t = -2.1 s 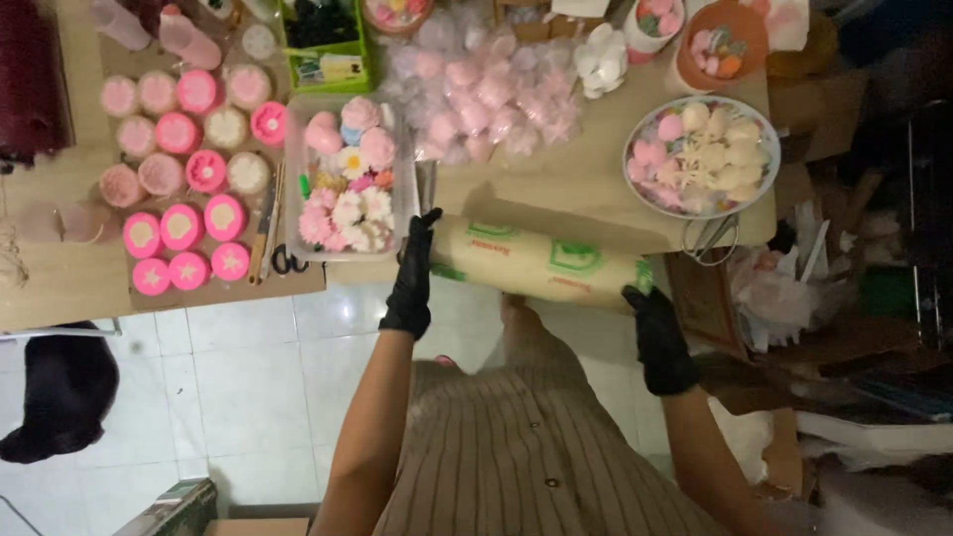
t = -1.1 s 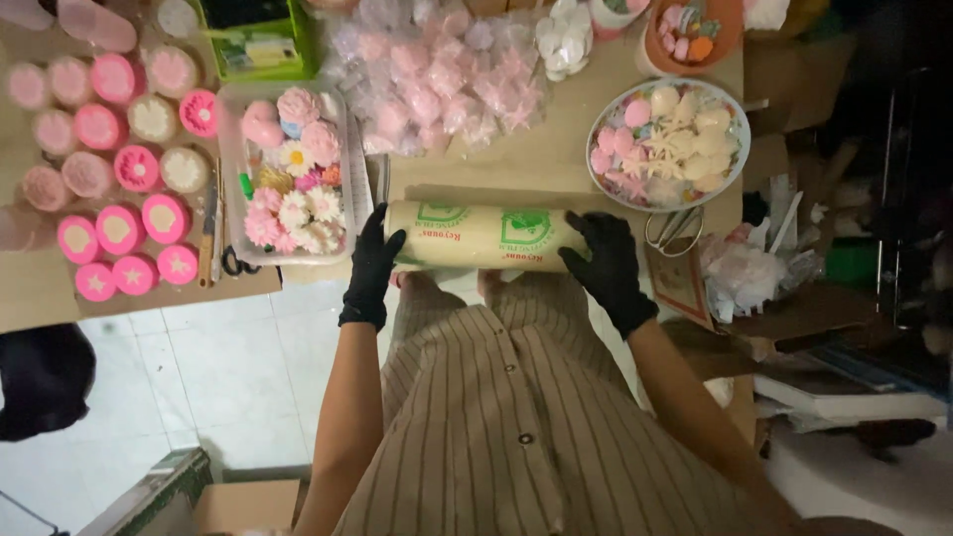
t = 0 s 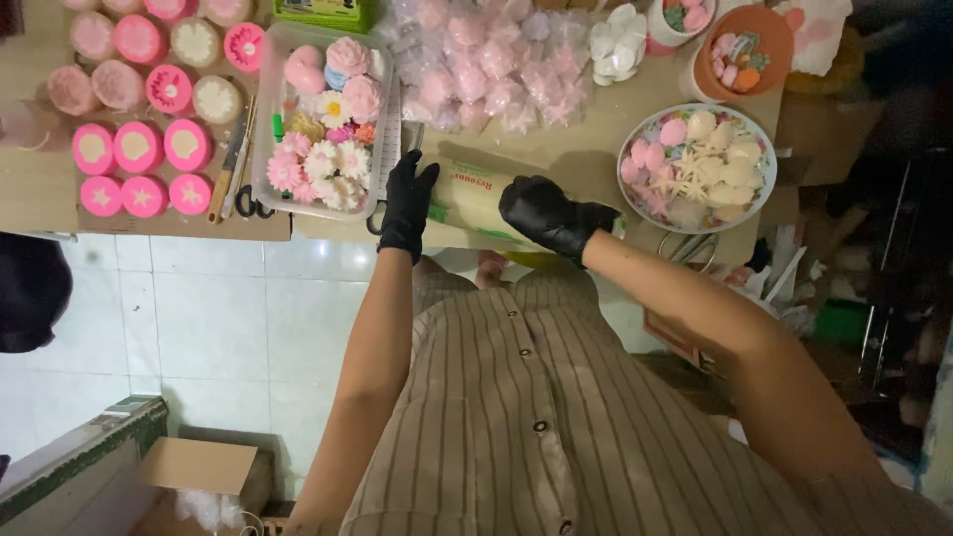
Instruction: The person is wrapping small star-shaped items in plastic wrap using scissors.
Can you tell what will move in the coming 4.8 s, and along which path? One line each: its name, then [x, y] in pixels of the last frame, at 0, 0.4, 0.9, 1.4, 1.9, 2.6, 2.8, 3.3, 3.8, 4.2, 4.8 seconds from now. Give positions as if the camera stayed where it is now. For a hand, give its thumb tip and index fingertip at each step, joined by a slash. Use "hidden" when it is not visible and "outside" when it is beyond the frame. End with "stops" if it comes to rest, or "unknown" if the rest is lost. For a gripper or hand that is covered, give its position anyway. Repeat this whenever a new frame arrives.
roll of plastic wrap: [514, 205] [512, 204] [519, 208] [517, 212] [530, 204] [531, 201] [529, 201] [532, 199] [527, 195] [525, 194] [544, 192]
left hand: [437, 167]/[420, 150] [448, 164]/[423, 140] [523, 193]/[519, 189] [522, 186]/[517, 183] [529, 191]/[528, 186] [523, 176]/[524, 176] [536, 167]/[536, 169] [541, 192]/[550, 156] [540, 187]/[537, 170] [533, 188]/[529, 176] [537, 193]/[546, 159]
right hand: [520, 208]/[522, 202] [519, 202]/[522, 195] [533, 197]/[528, 183] [544, 191]/[535, 184] [558, 202]/[548, 196] [572, 222]/[578, 164] [563, 223]/[570, 167] [566, 184]/[560, 177] [690, 236]/[686, 221] [823, 320]/[837, 314] [945, 366]/[943, 374]

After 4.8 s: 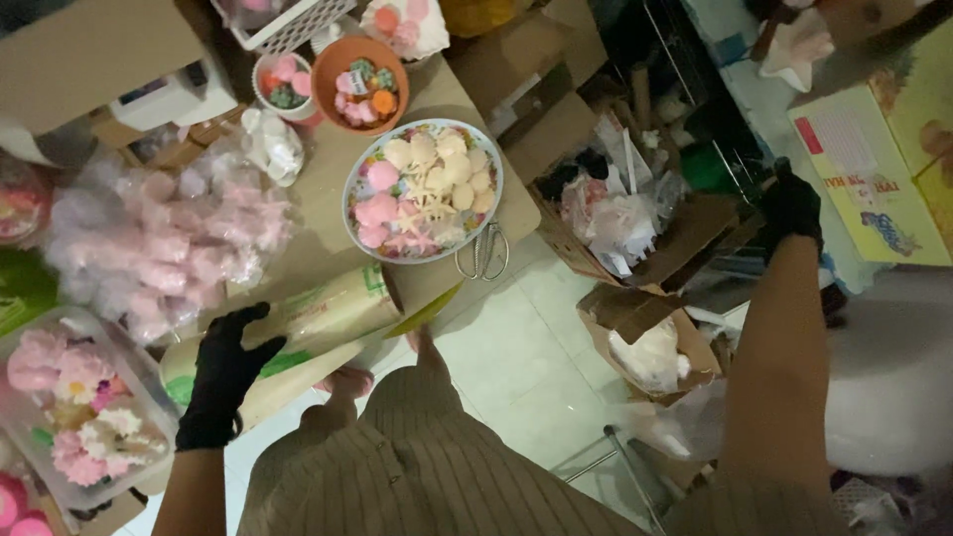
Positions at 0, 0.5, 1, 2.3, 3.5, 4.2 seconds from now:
roll of plastic wrap: [286, 333] [305, 319] [296, 319] stops
left hand: [280, 340]/[264, 306] [278, 340]/[259, 305] [271, 332]/[250, 300] [524, 248]/[526, 240] [115, 272]/[119, 244] [197, 247]/[218, 228]
right hand: [767, 177]/[774, 182] [776, 169]/[809, 186] [793, 172]/[812, 188] [566, 259]/[575, 226] [802, 186]/[823, 171] [812, 166]/[812, 146]

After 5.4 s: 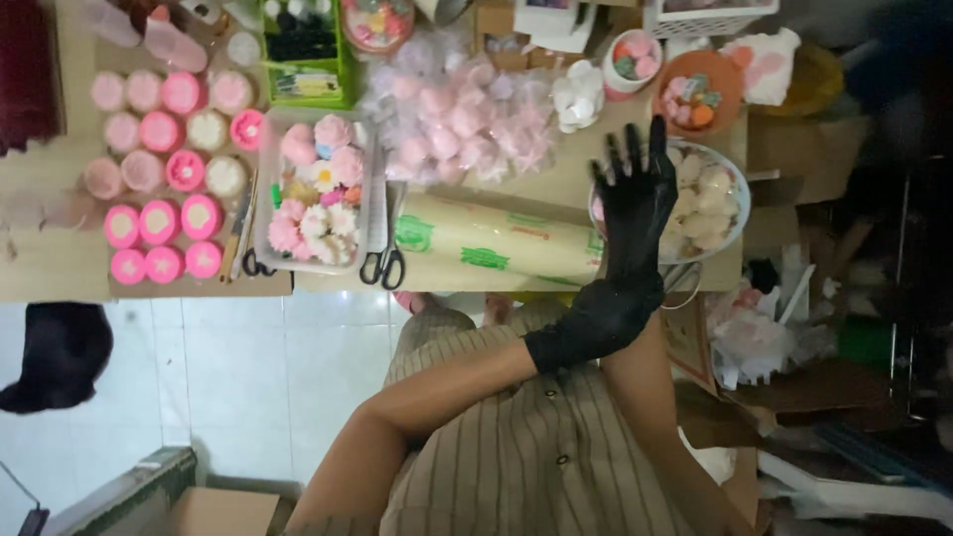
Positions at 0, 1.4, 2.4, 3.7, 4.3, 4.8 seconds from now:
left hand: [649, 308]/[649, 300] [482, 272]/[497, 204] [486, 266]/[498, 204] [568, 247]/[570, 218] [573, 219]/[572, 216] [572, 198]/[568, 195]
right hand: [657, 155]/[651, 124] [568, 265]/[564, 243] [579, 242]/[581, 238] [569, 234]/[573, 224] [569, 261]/[586, 228] [576, 243]/[579, 220]

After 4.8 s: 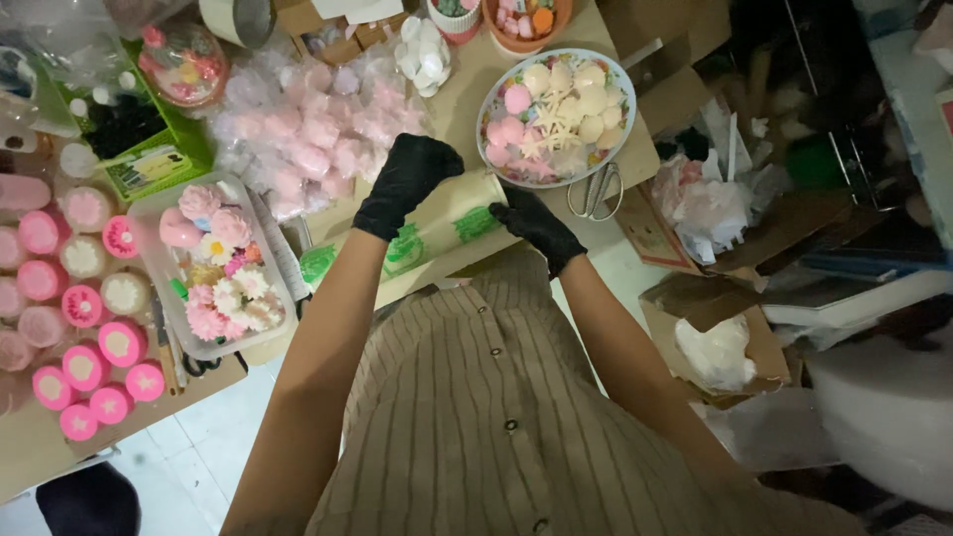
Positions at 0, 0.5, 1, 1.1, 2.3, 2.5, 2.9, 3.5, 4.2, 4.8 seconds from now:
cream starfish figure: hidden hidden [562, 118] [563, 117] [460, 177] [463, 174] [459, 180] [460, 177] stops
left hand: [459, 169]/[455, 168] [456, 160]/[456, 158] [453, 160]/[455, 159] [455, 159]/[455, 159] [453, 145]/[454, 148] [455, 148]/[453, 149] [454, 145]/[454, 143] [456, 140]/[456, 140] [451, 142]/[458, 147] [449, 165]/[453, 148]
right hand: [489, 208]/[485, 184] [563, 128]/[581, 107] [555, 127]/[566, 110] [557, 123]/[566, 112] [474, 174]/[456, 164] [476, 165]/[461, 159] [470, 179]/[464, 168] [473, 176]/[463, 164] [459, 199]/[460, 151] [464, 189]/[462, 164]

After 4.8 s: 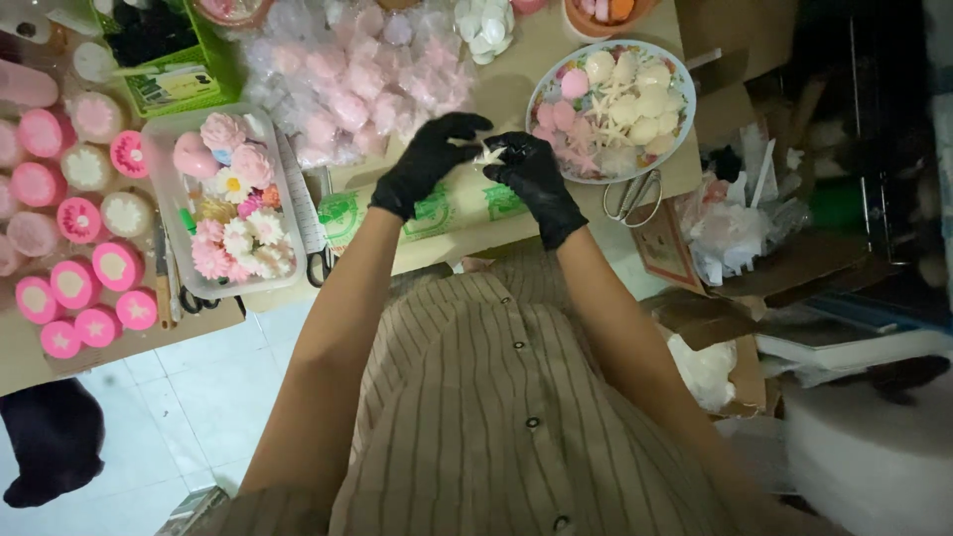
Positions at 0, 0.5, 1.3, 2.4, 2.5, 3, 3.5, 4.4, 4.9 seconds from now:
cream starfish figure: [490, 156] [490, 159] [496, 161] [520, 147] [512, 147] [507, 147] [507, 143] [505, 145] [496, 138]
black-handled scissors: [323, 246] [323, 246] [323, 246] [336, 279] [337, 281] [344, 269] [374, 288] [598, 178] [583, 186]
left hand: [478, 144]/[485, 127] [490, 174]/[493, 145] [490, 168]/[496, 150] [513, 152]/[513, 143] [509, 154]/[509, 143] [502, 150]/[506, 141] [498, 142]/[503, 141] [499, 150]/[501, 136] [491, 144]/[493, 130]
right hand: [487, 172]/[490, 146] [490, 176]/[492, 156] [494, 176]/[508, 164] [335, 291]/[336, 267] [326, 286]/[336, 270] [341, 290]/[342, 267] [374, 316]/[381, 291] [611, 215]/[625, 185] [588, 220]/[605, 183]

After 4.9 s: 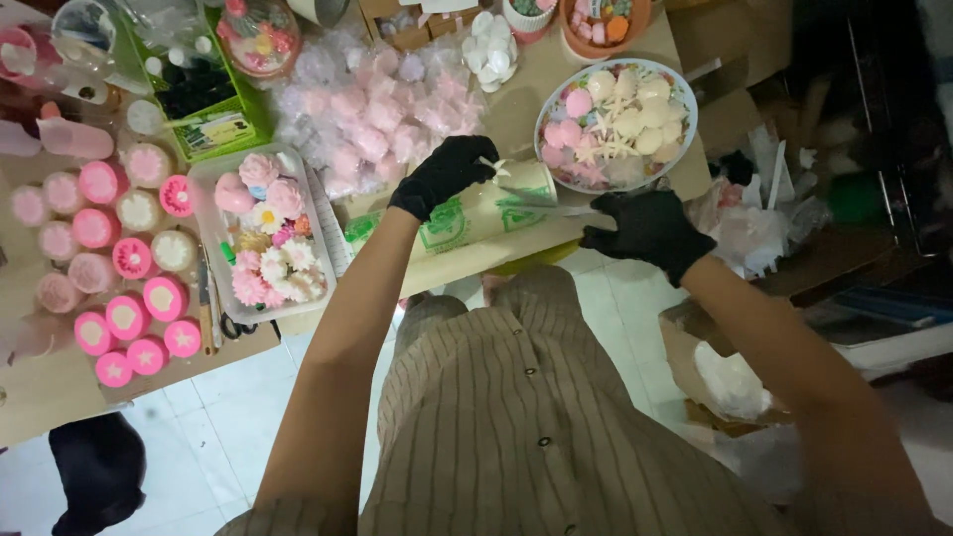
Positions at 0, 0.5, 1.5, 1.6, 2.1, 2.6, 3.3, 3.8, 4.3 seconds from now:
cream starfish figure: [496, 168] [494, 160] [463, 118] [472, 135] [487, 144] [494, 166] [522, 270] [528, 307] [529, 268]
black-handled scissors: [569, 210] [542, 217] [592, 164] [592, 157] [579, 141] [496, 224] stops
cut sheet of clear wrap: hidden hidden [468, 117] [477, 132] [497, 134] [495, 151] [530, 277] [537, 317] [532, 273]
left hand: [491, 174]/[493, 162] [488, 163]/[490, 156] [441, 135]/[446, 116] [461, 165]/[464, 143] [462, 160]/[468, 144] [456, 174]/[470, 160] [484, 253]/[507, 242] [509, 295]/[521, 286] [501, 282]/[521, 260]
right hand: [587, 241]/[602, 205] [555, 245]/[570, 211] [583, 189]/[603, 179] [586, 180]/[606, 168] [588, 170]/[595, 156] [519, 201]/[526, 187] [536, 250]/[556, 230] [562, 286]/[605, 260] [611, 233]/[643, 206]

